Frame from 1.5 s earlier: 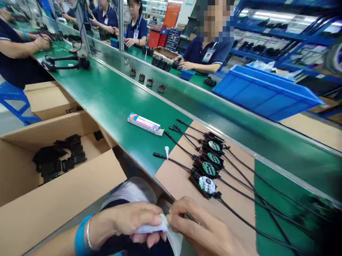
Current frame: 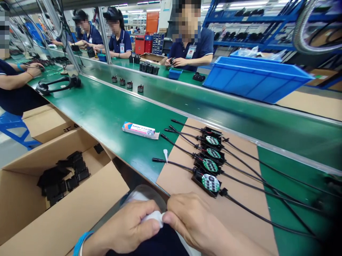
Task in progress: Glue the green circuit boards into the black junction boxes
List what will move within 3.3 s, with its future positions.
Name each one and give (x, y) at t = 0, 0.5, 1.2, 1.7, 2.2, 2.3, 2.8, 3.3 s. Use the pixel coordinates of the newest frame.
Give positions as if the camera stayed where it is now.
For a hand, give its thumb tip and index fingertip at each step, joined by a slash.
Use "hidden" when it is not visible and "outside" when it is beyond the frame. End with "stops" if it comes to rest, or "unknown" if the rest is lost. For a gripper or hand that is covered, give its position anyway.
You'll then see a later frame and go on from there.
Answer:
white glue tube: (150, 219) (148, 217) (142, 206) (77, 203) (92, 199) (104, 198) (112, 205) (123, 212)
white pointed nozzle: (166, 154) (166, 154) (166, 154) (166, 154) (166, 154) (166, 154) (145, 173) (142, 206)
left hand: (159, 220)/(153, 225) (156, 225)/(154, 219) (146, 216)/(144, 198) (78, 204)/(84, 191) (91, 199)/(97, 190) (108, 201)/(107, 189) (117, 212)/(117, 193) (137, 220)/(138, 207)
right hand: (168, 214)/(179, 222) (160, 219)/(168, 222) (162, 211)/(153, 231) (125, 176)/(126, 180) (131, 199)/(135, 207) (152, 180)/(159, 186) (146, 172)/(143, 169) (134, 215)/(134, 212)

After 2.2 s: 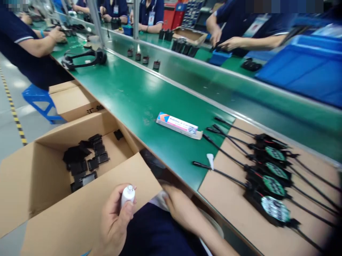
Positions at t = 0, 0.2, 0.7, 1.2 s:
white glue tube: (127, 198) (142, 201) (161, 220) (178, 233)
white pointed nozzle: (211, 161) (211, 161) (204, 189) (212, 239)
left hand: (128, 200)/(131, 188) (148, 206)/(145, 191) (168, 230)/(167, 206) (201, 253)/(195, 230)
right hand: (167, 204)/(169, 213) (202, 193)/(206, 201) (209, 189)/(201, 182) (207, 254)/(204, 246)

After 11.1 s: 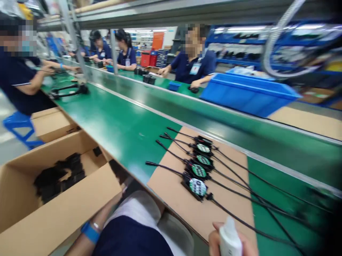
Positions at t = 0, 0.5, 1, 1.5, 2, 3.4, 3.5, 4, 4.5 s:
white glue tube: hidden hidden (247, 225) outside (238, 122) (240, 123) stops
white pointed nozzle: hidden hidden (214, 186) (312, 81) (222, 128) (225, 128) (226, 128) (226, 127) (221, 126)

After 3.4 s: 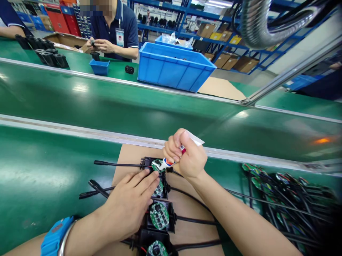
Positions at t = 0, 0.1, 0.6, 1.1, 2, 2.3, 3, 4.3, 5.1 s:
white glue tube: (182, 151) (184, 152) (182, 147) (185, 168) (186, 184) (184, 177) (183, 215) outside outside
white pointed nozzle: (163, 166) (164, 167) (164, 160) (156, 180) (158, 188) (156, 181) (148, 216) outside outside
left hand: (152, 199)/(161, 180) (151, 199)/(161, 180) (152, 199)/(161, 180) (144, 227)/(156, 202) (142, 234)/(155, 205) (142, 233)/(155, 205) outside/(157, 243) outside outside
right hand: (184, 130)/(179, 147) (186, 132)/(180, 148) (185, 128)/(181, 144) (193, 148)/(185, 168) (192, 169)/(188, 186) (188, 163)/(183, 178) (190, 199)/(184, 217) outside outside

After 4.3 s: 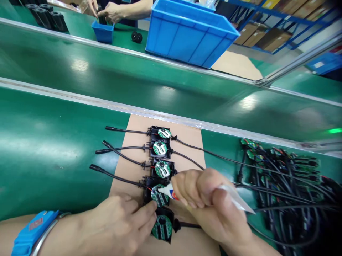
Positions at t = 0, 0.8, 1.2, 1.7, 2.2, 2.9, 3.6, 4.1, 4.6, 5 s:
white glue tube: (206, 196) (208, 214) (204, 199) outside outside outside outside (206, 148) (223, 151) (238, 155)
white pointed nozzle: (164, 190) (167, 208) (167, 194) (158, 239) (157, 252) (166, 241) outside (203, 123) (218, 132) (231, 139)
round green circuit board with cable: (162, 227) (162, 227) (162, 227) (162, 227) (162, 227) (162, 227) (162, 227) (162, 227) (162, 227) (173, 234)
black junction box with lead: (161, 223) (161, 223) (161, 223) (161, 223) (161, 223) (161, 223) (161, 223) (161, 223) (161, 223) (160, 234)
left hand: (145, 233)/(157, 215) (138, 228)/(154, 216) (138, 229)/(155, 215) outside unknown
right hand: (230, 192)/(211, 205) (228, 218)/(211, 227) (222, 198)/(207, 209) unknown

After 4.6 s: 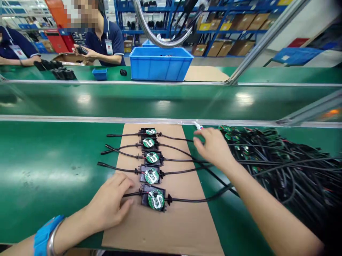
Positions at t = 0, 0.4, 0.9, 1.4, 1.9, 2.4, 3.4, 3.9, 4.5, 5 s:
white glue tube: (195, 136) (207, 136) stops
white pointed nozzle: (185, 121) (195, 125) stops
round green circuit board with cable: (156, 199) (162, 197) (153, 197) (153, 195) (152, 193) (154, 190) (158, 192) stops
black junction box with lead: (152, 198) (152, 198) (152, 196) (153, 193) (153, 194) (157, 192) (161, 196) stops
left hand: (129, 197)/(133, 190) (132, 199)/(138, 199) (137, 195)/(142, 195) (139, 193)/(143, 195) (136, 193)/(136, 198) (142, 190)/(145, 193) (151, 207)/(163, 200) (153, 215)/(166, 196) (154, 215)/(165, 197) (159, 212)/(168, 194)

